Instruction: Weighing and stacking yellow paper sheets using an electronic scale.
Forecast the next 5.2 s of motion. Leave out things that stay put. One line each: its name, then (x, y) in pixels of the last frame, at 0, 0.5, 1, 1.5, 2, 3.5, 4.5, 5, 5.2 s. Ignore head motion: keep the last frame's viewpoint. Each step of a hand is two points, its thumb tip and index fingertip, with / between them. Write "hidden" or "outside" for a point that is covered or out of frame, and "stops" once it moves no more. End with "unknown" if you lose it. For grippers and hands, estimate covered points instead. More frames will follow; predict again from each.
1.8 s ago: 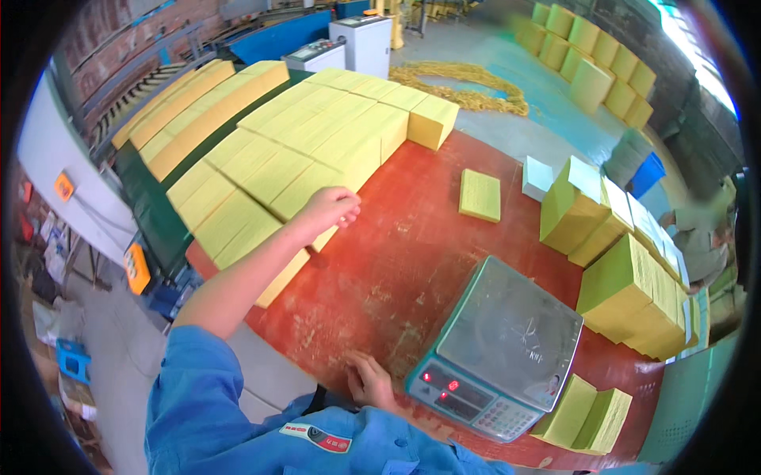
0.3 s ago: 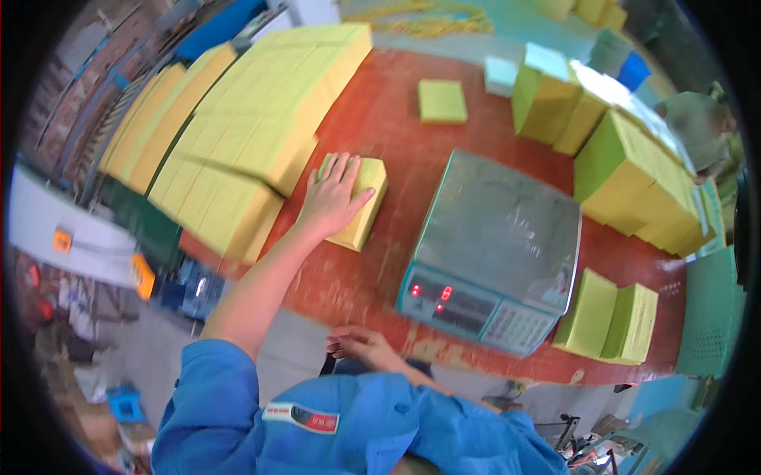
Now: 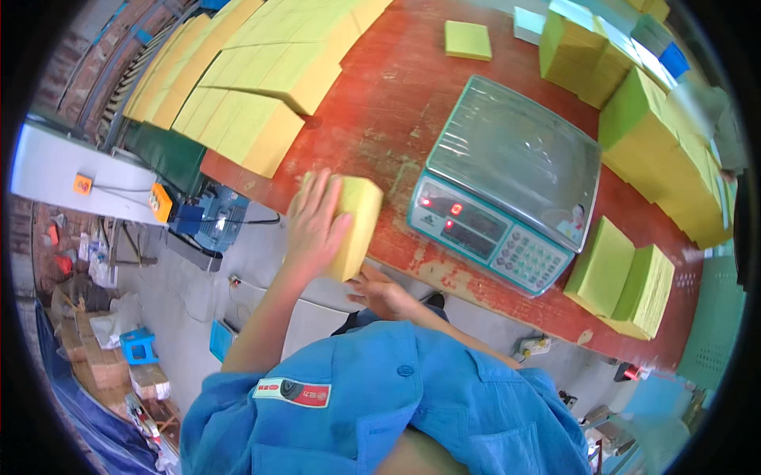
yellow paper stack 1: (345, 226) (488, 132) (530, 151) (527, 166) (527, 166) (527, 166) (527, 166) (522, 165) (522, 158)
yellow paper stack 2: (264, 137) (264, 137) (264, 137) (275, 151) (291, 217) (570, 94) (560, 92) (570, 94) (562, 81)
left hand: (344, 213)/(334, 179) (457, 145)/(474, 123) (351, 142)/(348, 124) (292, 177)/(283, 136) (269, 230)/(295, 219) (570, 36)/(568, 61) (564, 36)/(563, 61) (539, 55)/(557, 75) (526, 46)/(548, 65)
right hand: (358, 292)/(345, 265) (479, 222)/(502, 160) (548, 180)/(554, 128) (269, 150)/(255, 122) (302, 199)/(314, 177) (621, 118)/(600, 116) (614, 120)/(593, 122) (609, 124)/(579, 112) (600, 102)/(566, 96)

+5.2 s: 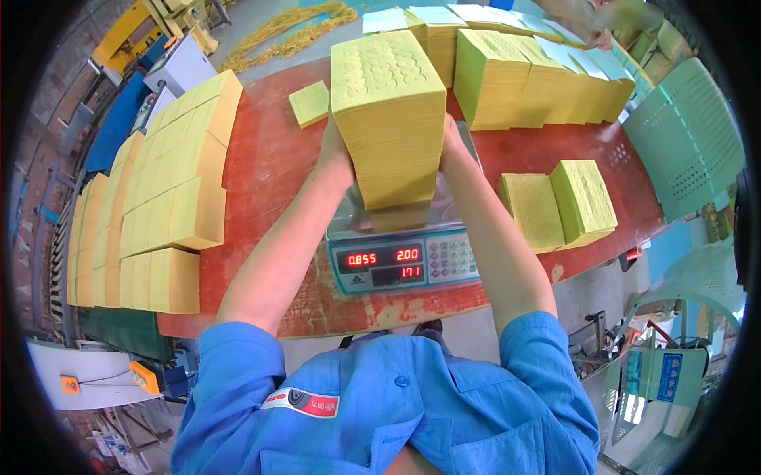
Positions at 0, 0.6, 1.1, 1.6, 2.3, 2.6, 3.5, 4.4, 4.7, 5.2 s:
yellow paper stack 1: (396, 182) (392, 174) (392, 174) (392, 174) (388, 178) (378, 222) (507, 148) (634, 185) (636, 167) (615, 124)
yellow paper stack 2: (389, 99) (388, 120) (388, 120) (388, 120) (381, 100) (363, 147) (475, 84) (643, 150) (643, 134) (619, 93)
left hand: (348, 88)/(377, 89) (234, 220)/(260, 209) (251, 285)/(273, 269) (255, 251)/(283, 238) (317, 51)/(334, 76) (329, 102)/(349, 122) (383, 59)/(406, 65) (643, 140)/(631, 148) (646, 126)/(632, 134) (590, 104)/(565, 99)
right hand: (435, 88)/(408, 102) (520, 184)/(487, 167) (522, 201)/(486, 190) (528, 211)/(495, 200) (418, 96)/(398, 99) (423, 158)/(413, 147) (540, 178)/(514, 171) (631, 197)/(638, 193) (625, 176)/(645, 177) (612, 129)/(630, 128)

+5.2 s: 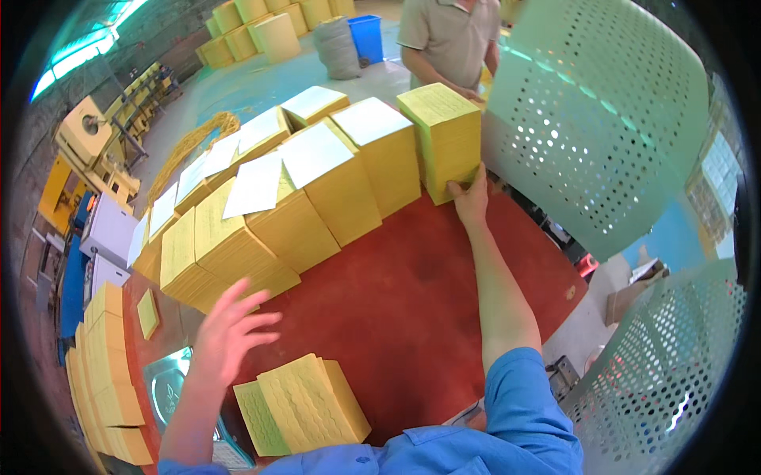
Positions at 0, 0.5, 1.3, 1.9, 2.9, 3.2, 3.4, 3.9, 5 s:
yellow paper stack 1: (452, 176) (456, 145) stops
yellow paper stack 2: (442, 122) (426, 114) stops
yellow paper stack 3: (121, 404) (121, 404) (132, 404) (165, 458) (158, 396) stops
yellow paper stack 4: hidden hidden (106, 383) (106, 383) (106, 383) (108, 379) (114, 367) (129, 403) outside
left hand: (236, 305)/(245, 282) (140, 381)/(145, 371) (123, 397)/(112, 391) (175, 474)/(150, 452) (157, 433)/(183, 437) (112, 374)/(100, 369) (121, 366)/(107, 360) (150, 417)/(134, 397) outside
right hand: (451, 185)/(483, 162) (481, 167)/(491, 152) (163, 459)/(151, 444) outside (170, 425)/(144, 408) (144, 448)/(125, 435) (153, 454)/(139, 443) (128, 432)/(112, 419) outside

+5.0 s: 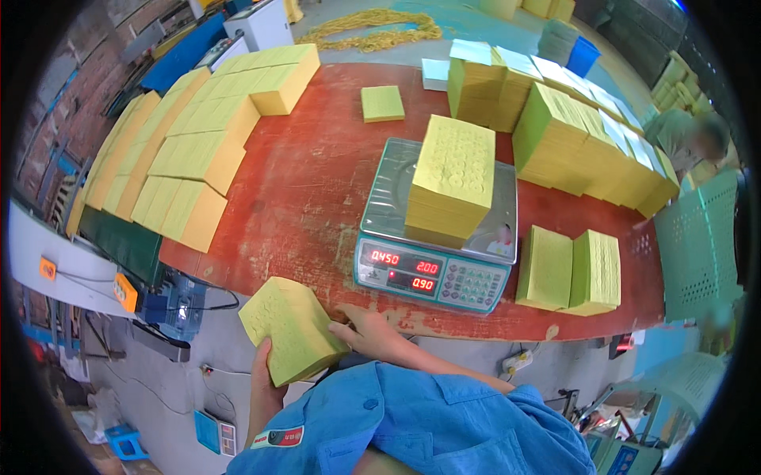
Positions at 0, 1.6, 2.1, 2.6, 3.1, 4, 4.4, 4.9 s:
yellow paper stack 3: (452, 180) (452, 180) (452, 180) (452, 180) (452, 180) (413, 243) (414, 231) (599, 195)
yellow paper stack 4: (291, 330) (471, 140) (466, 154) (466, 154) (466, 154) (437, 168) (433, 162) (622, 131)
left hand: (267, 339)/(280, 325) (447, 99)/(445, 112) (296, 191)/(319, 195) (272, 274)/(293, 272) (288, 258)/(310, 257) (419, 123)/(431, 148) (400, 122)/(415, 142) (576, 74)/(584, 94)
right hand: (330, 327)/(337, 311) (502, 154)/(487, 154) (524, 252)/(512, 240) (516, 291)/(503, 283) (525, 292)/(514, 284) (484, 195)/(472, 185) (441, 253)/(419, 245) (635, 228)/(610, 216)

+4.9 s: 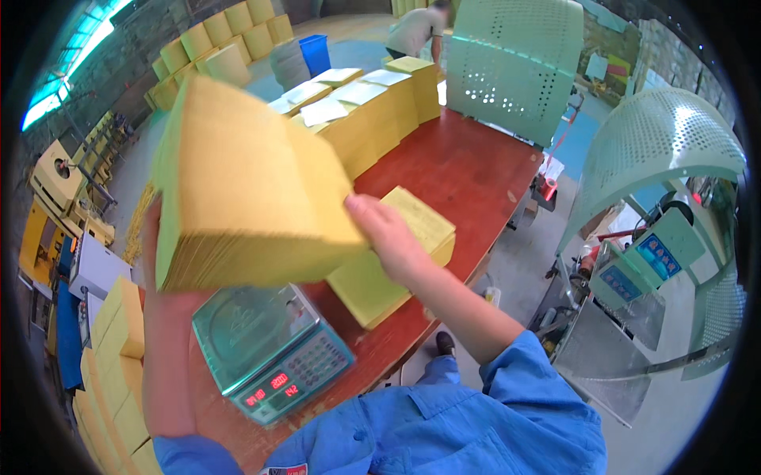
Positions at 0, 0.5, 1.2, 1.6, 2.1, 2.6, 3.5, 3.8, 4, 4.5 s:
yellow paper stack 3: (312, 208) (442, 170) (463, 136) (464, 126) (467, 99) (458, 114) stops
yellow paper stack 4: (220, 184) (411, 134) (451, 97) (456, 91) (462, 78) (457, 87) stops
yellow paper stack 5: (126, 332) (126, 332) (126, 332) (126, 332) (126, 332) (126, 332) (156, 337) (194, 409) (230, 457) (211, 398)
left hand: (158, 205)/(190, 190) (419, 115)/(422, 126) (462, 80)/(452, 94) (461, 78)/(444, 87) (193, 250)/(188, 258) (138, 366)/(139, 370) (162, 342)/(143, 333) (214, 427)/(182, 407) outside/(218, 460) (208, 436)/(213, 408)
right hand: (350, 200)/(334, 211) (467, 146)/(455, 150) (468, 143)/(482, 129) (468, 134)/(474, 125) (425, 107)/(417, 91) (250, 449)/(230, 439) (253, 444)/(238, 436) (274, 463)/(264, 460) (300, 474)/(288, 467) (253, 438)/(209, 409)

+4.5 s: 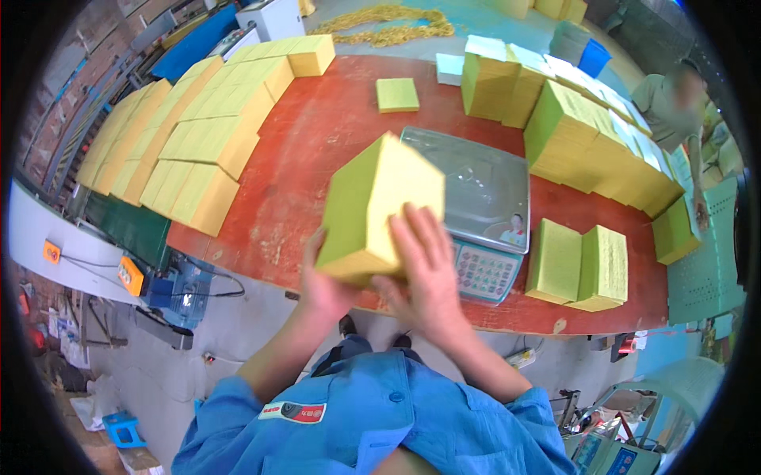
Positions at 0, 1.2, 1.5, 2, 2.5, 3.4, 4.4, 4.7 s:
yellow paper stack 5: (383, 208) (476, 181) stops
yellow paper stack 6: (312, 55) (313, 58) (328, 64) (313, 219) (284, 272) (372, 156) (492, 131) (488, 131)
left hand: (319, 230)/(358, 213) (322, 50)/(307, 42) (331, 66)/(328, 58) (274, 244)/(304, 205) (252, 301)/(267, 292) (311, 176)/(343, 166) (480, 102)/(473, 124) (474, 100)/(470, 123)
right hand: (381, 280)/(395, 219) (299, 262)/(302, 243) (299, 264)/(303, 245) (323, 228)/(318, 201) (300, 275)/(306, 244) (445, 183)/(448, 166) (532, 156)/(518, 151) (528, 157)/(513, 152)

